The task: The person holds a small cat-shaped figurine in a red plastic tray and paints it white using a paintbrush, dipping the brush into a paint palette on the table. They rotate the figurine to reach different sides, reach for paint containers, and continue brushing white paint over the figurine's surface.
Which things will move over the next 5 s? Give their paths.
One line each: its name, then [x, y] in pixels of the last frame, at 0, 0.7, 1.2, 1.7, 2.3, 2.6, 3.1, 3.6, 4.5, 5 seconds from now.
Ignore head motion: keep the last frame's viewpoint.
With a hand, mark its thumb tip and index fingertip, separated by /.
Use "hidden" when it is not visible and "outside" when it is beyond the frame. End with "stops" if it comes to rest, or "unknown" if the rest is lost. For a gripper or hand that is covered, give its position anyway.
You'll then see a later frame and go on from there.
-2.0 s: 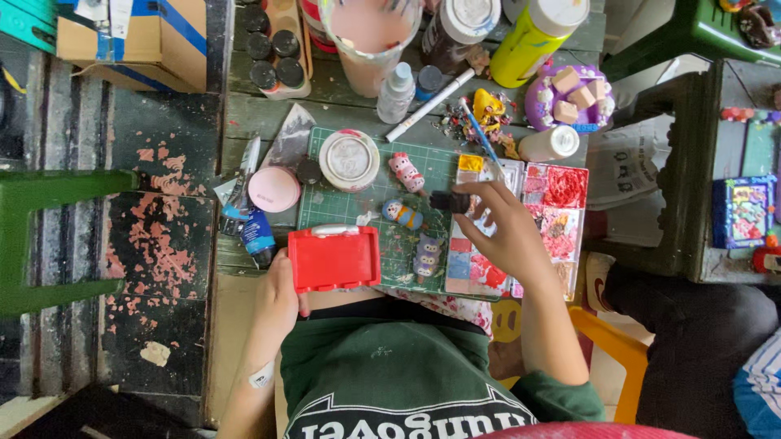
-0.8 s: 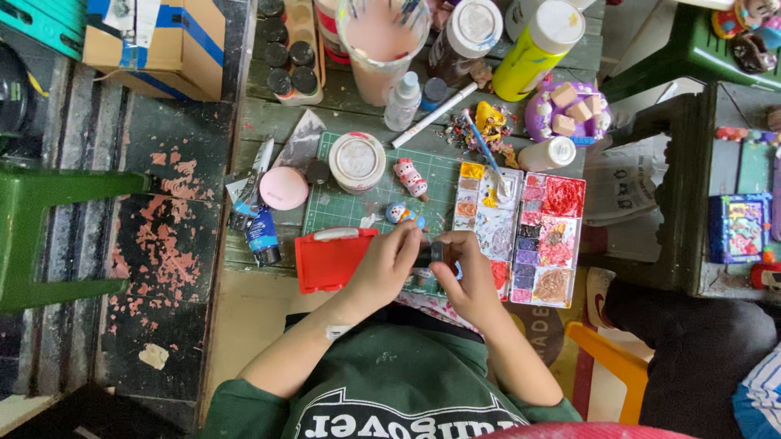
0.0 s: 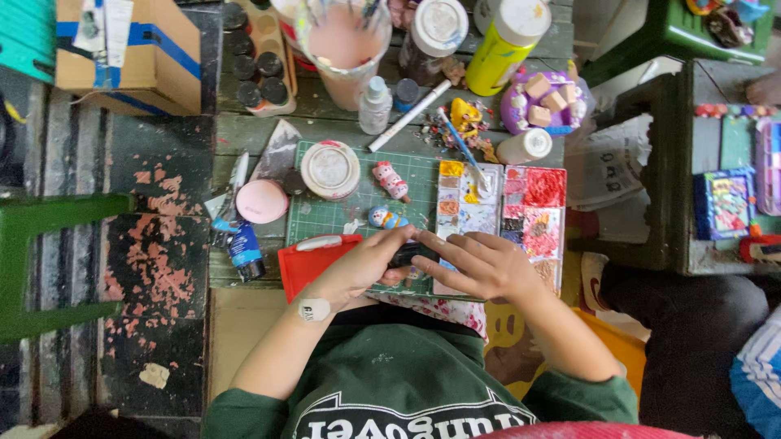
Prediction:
small black paint pot: [405, 255] [350, 230] [347, 227] [353, 227] [383, 220] [378, 217] [381, 218] [375, 205] stops
black paint pot lid: [430, 252] [412, 153] [417, 143] stops
pink stacked figurine: [389, 179] [389, 179] [406, 170] stops
blue and orange stacked figurine: [386, 219] [386, 219] [386, 219] [392, 195] [395, 185] stops
purple stacked figurine: [415, 261] [415, 261] [415, 261] [415, 261] [411, 271] [417, 233] [413, 225] stops
left hand: [406, 231]/[417, 250] [361, 240]/[348, 212] [360, 234]/[341, 213] [365, 235]/[348, 214] [388, 230]/[373, 212] [384, 230]/[369, 210] [384, 233]/[367, 208] [351, 248]/[352, 227] [303, 205]/[288, 215] [298, 210]/[287, 216]
right hand: [444, 258]/[428, 254] [412, 169]/[408, 139] [405, 185]/[414, 155] [390, 213]/[395, 181] [413, 289]/[408, 262] [420, 258]/[422, 228] [532, 240]/[558, 219] [568, 205]/[578, 205] [365, 8]/outside outside

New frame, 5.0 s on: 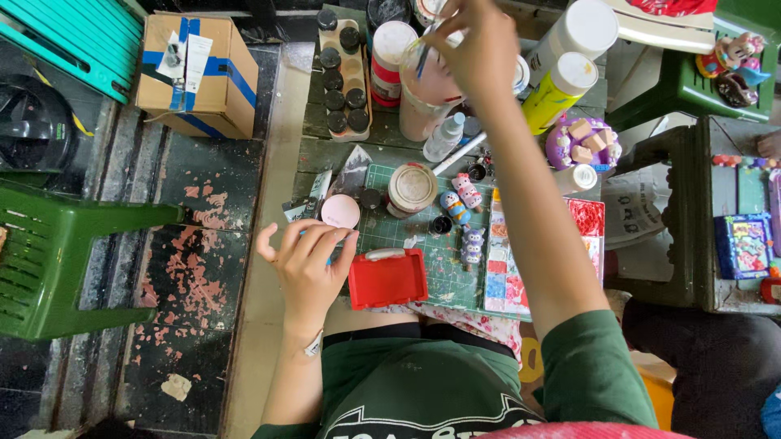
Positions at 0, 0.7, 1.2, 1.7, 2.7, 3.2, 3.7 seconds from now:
thin blue paintbrush: [430, 46] [440, 37] [451, 28] [445, 45] hidden hidden hidden
right hand: [430, 40]/[446, 27] outside outside [457, 21]/[472, 20] [432, 67]/[434, 59] [455, 78]/[468, 64] [446, 101]/[465, 70]

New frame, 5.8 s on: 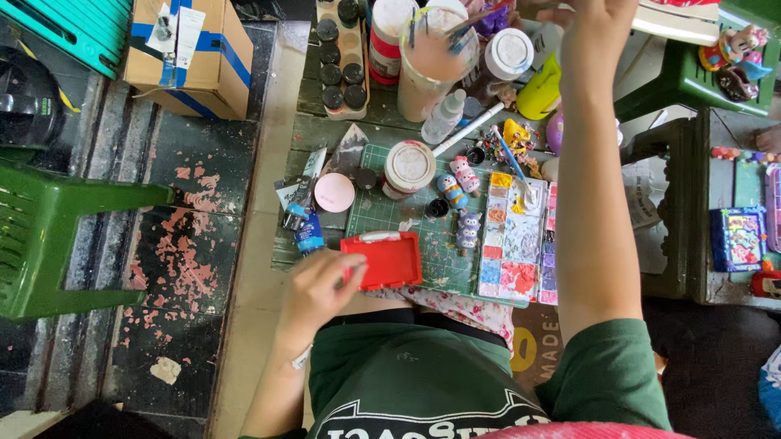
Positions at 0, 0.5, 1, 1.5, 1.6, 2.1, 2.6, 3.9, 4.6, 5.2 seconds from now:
thin red paintbrush: [482, 16] [489, 139] [495, 235] [500, 312] [501, 314] [512, 316] [473, 299] [467, 305] [370, 277] [447, 305]
floral cloth: [461, 311] [451, 307] [417, 298] [404, 303] [408, 304] [404, 303] [406, 307] [402, 309] [398, 301] [398, 313]
left hand: [361, 262]/[357, 256] [402, 304]/[404, 289] [344, 289]/[346, 289] [329, 339]/[328, 330] [365, 327]/[365, 311] [412, 291]/[395, 272] [397, 295]/[402, 294] [430, 318]/[431, 303] [387, 299]/[393, 291] [457, 329]/[451, 318]

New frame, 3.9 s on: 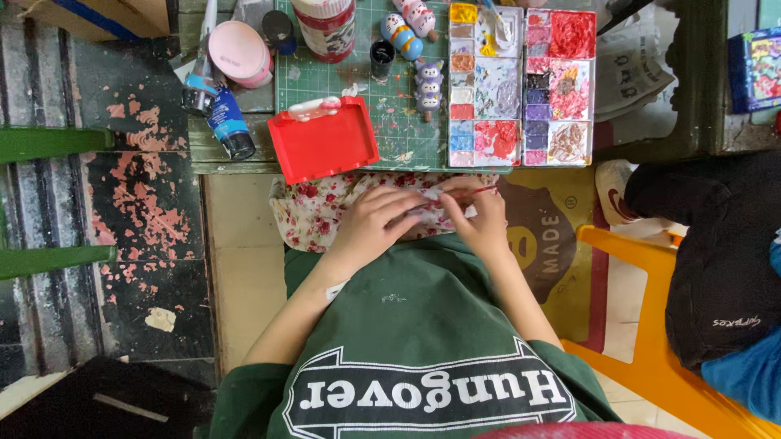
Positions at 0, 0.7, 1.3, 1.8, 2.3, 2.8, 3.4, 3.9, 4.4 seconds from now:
thin red paintbrush: [454, 198] [340, 180] [432, 201] [407, 203] [395, 199] [415, 217] [532, 212] [381, 146] hidden
left hand: [415, 217]/[413, 201] [362, 202]/[369, 192] [446, 225]/[439, 215] [424, 224]/[420, 219] [408, 215]/[404, 208] [420, 221]/[417, 207] [270, 190]/[300, 222] [266, 184]/[273, 168] [274, 173]/[278, 159]
right hand: [442, 195]/[447, 185] [466, 208]/[474, 212] [459, 235]/[453, 229] [436, 233]/[437, 244] [438, 239]/[436, 243] [459, 228]/[467, 203] [529, 190]/[484, 158] [347, 172]/[372, 142] [439, 103]/[424, 78]

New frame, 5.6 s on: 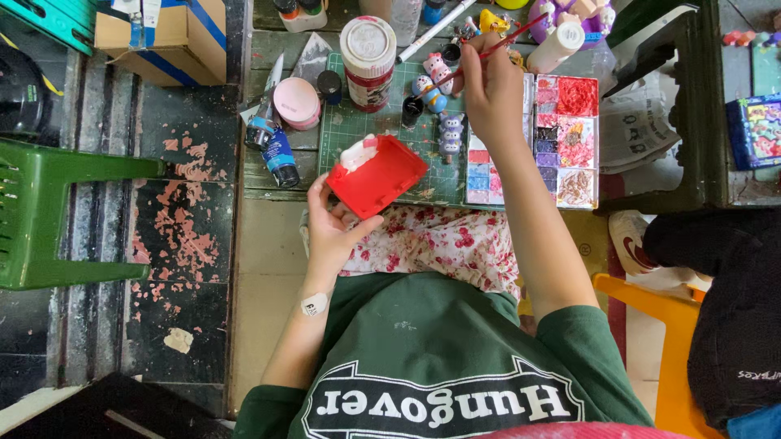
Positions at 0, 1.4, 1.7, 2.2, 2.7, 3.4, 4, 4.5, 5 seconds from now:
red tray with white cat figurine: [375, 176] [345, 252] [368, 260] [358, 260] [363, 264] [365, 247] [387, 255] [433, 275] [443, 282]
thin red paintbrush: [483, 54] [609, 212] [627, 215] [609, 173] [586, 151] [604, 135] [606, 210] [549, 248] [570, 269]
left hand: [378, 222]/[333, 173] [288, 255]/[329, 227] [305, 260]/[347, 238] [290, 277]/[341, 226] [292, 281]/[348, 220] [294, 272]/[345, 217] [316, 275]/[370, 224] [383, 336]/[388, 241] [407, 349]/[399, 244]
right hand: [466, 48]/[464, 60] [590, 196]/[592, 199] [603, 194]/[599, 197] [586, 159]/[582, 162] [572, 141]/[573, 144] [575, 126]/[580, 134] [589, 189]/[582, 197] [536, 235]/[520, 243] [496, 264]/[511, 260]

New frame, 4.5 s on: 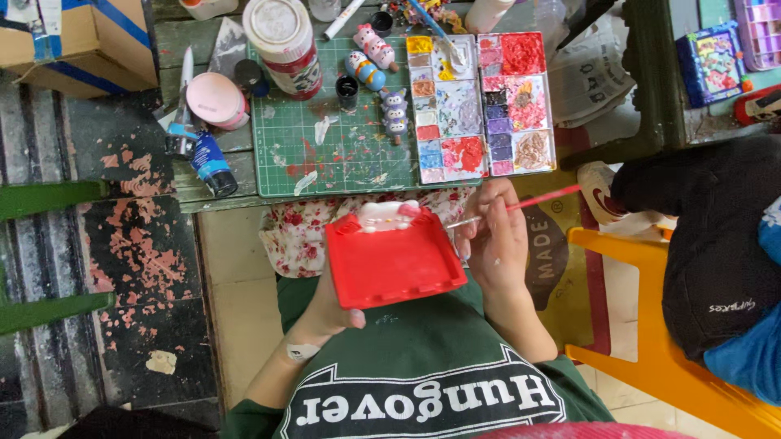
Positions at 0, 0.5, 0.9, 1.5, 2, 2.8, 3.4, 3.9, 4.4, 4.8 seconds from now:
red tray with white cat figurine: [393, 255] [408, 261] [416, 266] [420, 266] [422, 267] [422, 267] [421, 268] [423, 269] [423, 269] [418, 265]
thin red paintbrush: [514, 207] [536, 225] [538, 221] [513, 214] [509, 223] [512, 222] [515, 222] [517, 221] [516, 222] [550, 190]
left hand: [357, 323]/[354, 224] [384, 332]/[365, 226] [390, 335]/[375, 228] [381, 315]/[390, 235] [385, 316]/[386, 232] [386, 316]/[394, 232] [386, 318]/[393, 234] [388, 317]/[390, 235] [386, 317]/[388, 232] [375, 308]/[387, 234]
right hand: [499, 195]/[485, 206] [463, 232]/[477, 226] [458, 230]/[465, 225] [431, 229]/[433, 231] [431, 232]/[433, 233] [432, 231]/[434, 232] [431, 230]/[433, 231] [434, 231]/[436, 232] [434, 232]/[434, 233] [470, 204]/[468, 213]

